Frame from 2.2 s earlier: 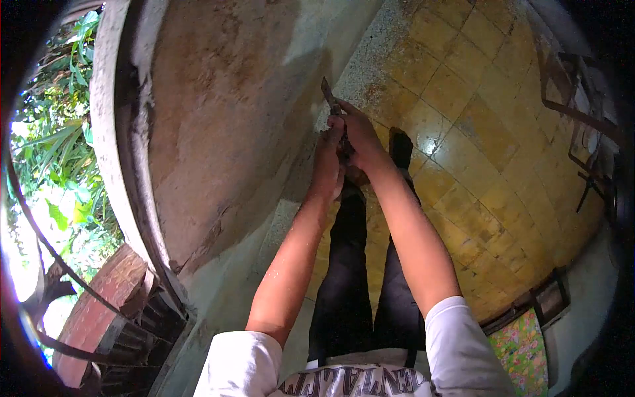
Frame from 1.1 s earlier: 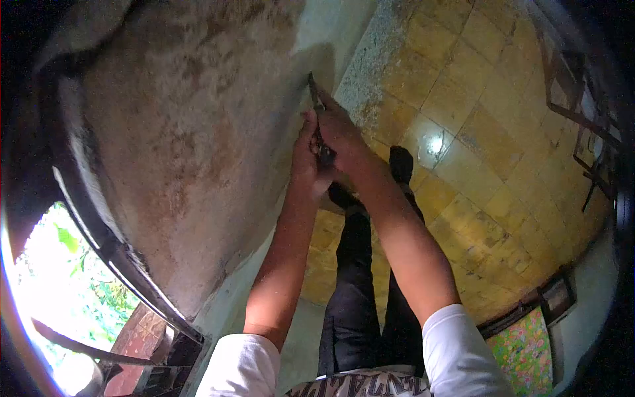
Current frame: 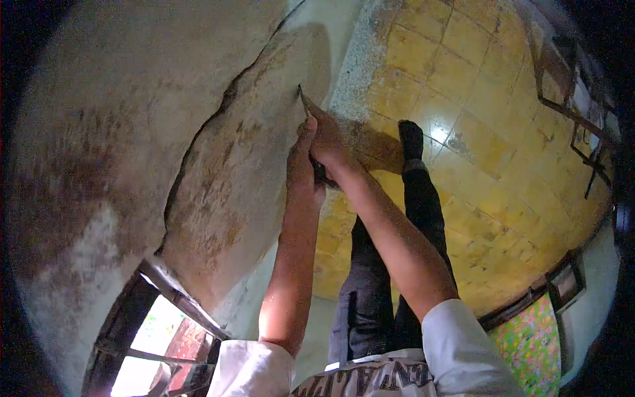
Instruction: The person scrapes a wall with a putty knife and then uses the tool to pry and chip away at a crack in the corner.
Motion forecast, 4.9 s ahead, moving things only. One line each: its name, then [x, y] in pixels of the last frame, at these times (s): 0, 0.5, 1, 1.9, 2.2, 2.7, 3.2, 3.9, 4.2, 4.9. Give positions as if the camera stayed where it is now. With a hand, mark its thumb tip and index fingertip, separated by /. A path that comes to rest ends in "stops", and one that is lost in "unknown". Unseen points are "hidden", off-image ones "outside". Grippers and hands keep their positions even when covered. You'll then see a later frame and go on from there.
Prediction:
putty knife with dark handle: [311, 129] [322, 98] [323, 93] [322, 97] [321, 102] [322, 102] [321, 98] [323, 104] stops
left hand: [306, 126]/[320, 125] [311, 93]/[322, 106] [321, 88]/[327, 98] [317, 87]/[325, 96] [319, 92]/[331, 96] [317, 97]/[328, 99] [314, 93]/[327, 93] [316, 93]/[332, 94] [313, 98]/[326, 101] [310, 94]/[327, 96]
right hand: [302, 127]/[305, 102] [312, 100]/[315, 80] [323, 91]/[316, 70] [312, 93]/[311, 76] [307, 98]/[310, 85] [317, 95]/[309, 80] [316, 95]/[307, 85] [321, 97]/[312, 84] [317, 97]/[308, 93] [320, 93]/[310, 85]

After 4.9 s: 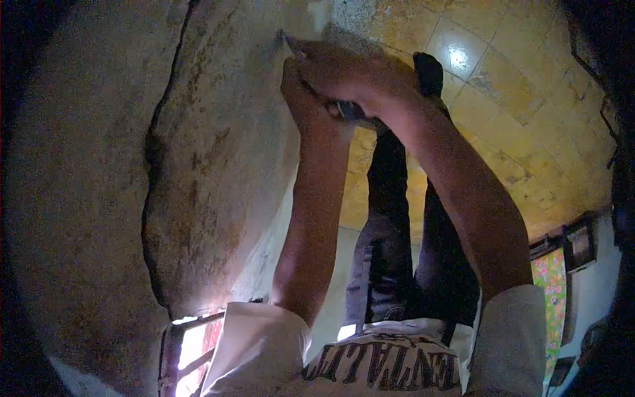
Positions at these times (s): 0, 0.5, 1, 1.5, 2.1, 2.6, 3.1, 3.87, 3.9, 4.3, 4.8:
putty knife with dark handle: [311, 70] [314, 54] [317, 73] [305, 78] [309, 74] [310, 68] [314, 73] [311, 70] [311, 73] [309, 79] [307, 67]
left hand: [287, 59]/[311, 57] [299, 42]/[318, 45] [303, 51]/[320, 57] [288, 64]/[307, 76] [291, 61]/[310, 67] [287, 55]/[306, 62] [294, 73]/[312, 73] [291, 55]/[310, 52] [290, 58]/[309, 55] [288, 66]/[311, 71] [287, 53]/[308, 52]
right hand: [299, 57]/[285, 45] [305, 58]/[291, 54] [298, 66]/[286, 48] [286, 64]/[277, 62] [289, 61]/[287, 61] [292, 55]/[288, 56] [301, 53]/[298, 42] [292, 59]/[288, 37] [292, 63]/[288, 39] [286, 68]/[291, 53] [281, 56]/[280, 45]

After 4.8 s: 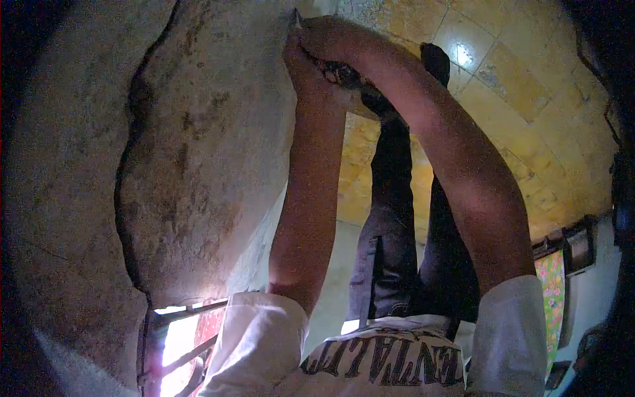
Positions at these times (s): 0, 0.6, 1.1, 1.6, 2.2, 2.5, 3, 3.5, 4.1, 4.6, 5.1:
putty knife with dark handle: [316, 44] [315, 50] [309, 58] [298, 72] [297, 58] [298, 53] [301, 100] [290, 114] [299, 106] [292, 109] [298, 102]
left hand: [295, 27]/[318, 26] [292, 35]/[315, 35] [288, 42]/[311, 47] [279, 68]/[297, 75] [288, 46]/[312, 46] [282, 43]/[300, 43] [281, 80]/[303, 89] [272, 109]/[283, 124] [281, 99]/[304, 96] [276, 100]/[297, 101] [278, 93]/[302, 91]
right hand: [289, 31]/[288, 23] [295, 36]/[291, 28] [292, 48]/[296, 46] [284, 63]/[284, 42] [291, 55]/[296, 36] [282, 47]/[286, 27] [287, 92]/[285, 94] [281, 116]/[277, 87] [288, 102]/[289, 99] [284, 100]/[283, 91] [288, 97]/[286, 83]

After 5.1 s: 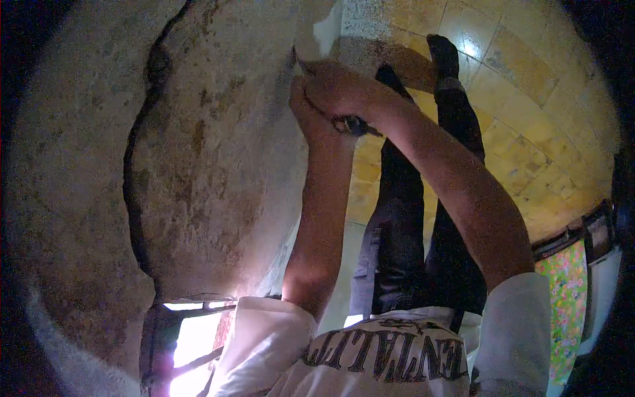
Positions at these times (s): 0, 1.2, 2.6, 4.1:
left hand: [300, 78]/[323, 75] [292, 100]/[328, 93] [330, 121]/[347, 123] [318, 106]/[335, 107]
right hand: [309, 83]/[305, 72] [300, 101]/[303, 56] [309, 87]/[302, 59] [302, 78]/[294, 54]

